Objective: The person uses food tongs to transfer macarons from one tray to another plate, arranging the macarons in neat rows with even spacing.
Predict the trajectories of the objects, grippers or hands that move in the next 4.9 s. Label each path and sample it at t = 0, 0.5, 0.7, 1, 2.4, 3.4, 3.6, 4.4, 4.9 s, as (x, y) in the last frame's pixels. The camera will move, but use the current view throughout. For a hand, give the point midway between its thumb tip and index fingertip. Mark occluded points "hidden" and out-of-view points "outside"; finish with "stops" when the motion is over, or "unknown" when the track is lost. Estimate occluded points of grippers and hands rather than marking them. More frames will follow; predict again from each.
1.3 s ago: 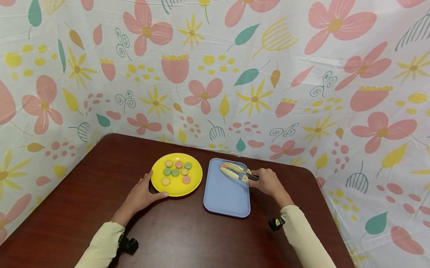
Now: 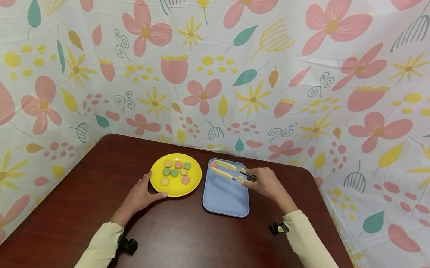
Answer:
cream-tipped food tongs: (234, 173) (226, 174) (220, 175) (215, 176) (196, 183) (234, 175) (244, 176) (275, 188) (285, 193)
pink macaron: (214, 165) (204, 167) (197, 168) (192, 170) (176, 181) stops
right hand: (250, 177) (240, 178) (234, 179) (228, 181) (211, 186) (247, 181) (257, 181) (286, 194) (296, 198)

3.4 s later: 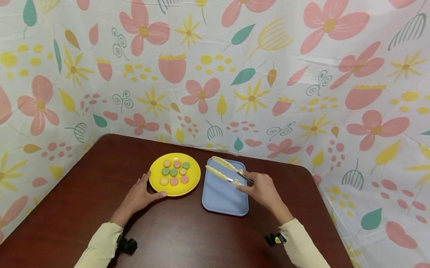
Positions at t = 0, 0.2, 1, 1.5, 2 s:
cream-tipped food tongs: (233, 174) (243, 175) (274, 187) (284, 191) hidden
right hand: (246, 180) (256, 180) (285, 192) (294, 197) unknown

